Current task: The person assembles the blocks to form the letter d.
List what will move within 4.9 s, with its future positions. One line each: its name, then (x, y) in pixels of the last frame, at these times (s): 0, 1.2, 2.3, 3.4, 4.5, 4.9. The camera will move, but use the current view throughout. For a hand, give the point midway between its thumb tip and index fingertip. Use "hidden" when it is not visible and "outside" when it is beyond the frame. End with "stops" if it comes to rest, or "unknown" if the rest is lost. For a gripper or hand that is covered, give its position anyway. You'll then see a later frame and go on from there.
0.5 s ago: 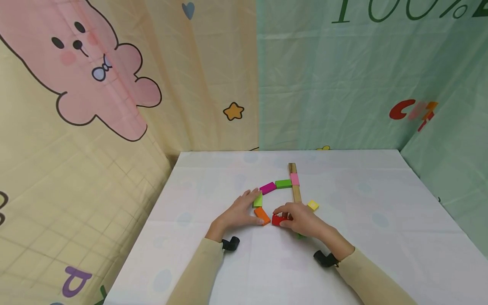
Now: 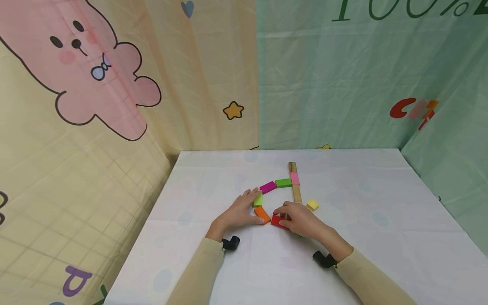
right hand: (275, 221) (273, 226) (284, 215) (298, 233) (294, 231) (292, 231)

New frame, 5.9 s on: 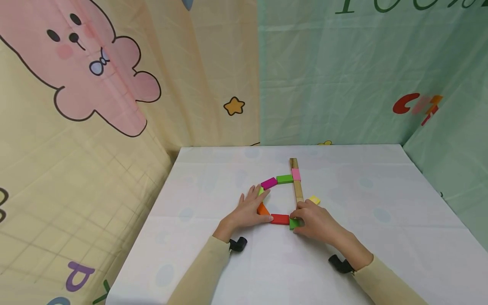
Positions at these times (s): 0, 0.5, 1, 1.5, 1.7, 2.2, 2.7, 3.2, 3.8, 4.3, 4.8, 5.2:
right hand: (291, 228) (289, 226) (287, 226) (287, 230) (287, 230) (291, 219) (301, 205) (310, 203) (312, 206) stops

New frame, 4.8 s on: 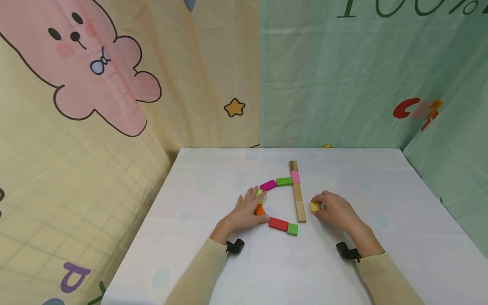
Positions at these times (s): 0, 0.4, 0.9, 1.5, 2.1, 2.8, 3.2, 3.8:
small yellow square block: (315, 207) (314, 206) (312, 206) (307, 210) (303, 221) (303, 226) stops
right hand: (312, 211) (312, 210) (310, 210) (306, 214) (302, 226) (301, 230) (301, 227) (300, 225)

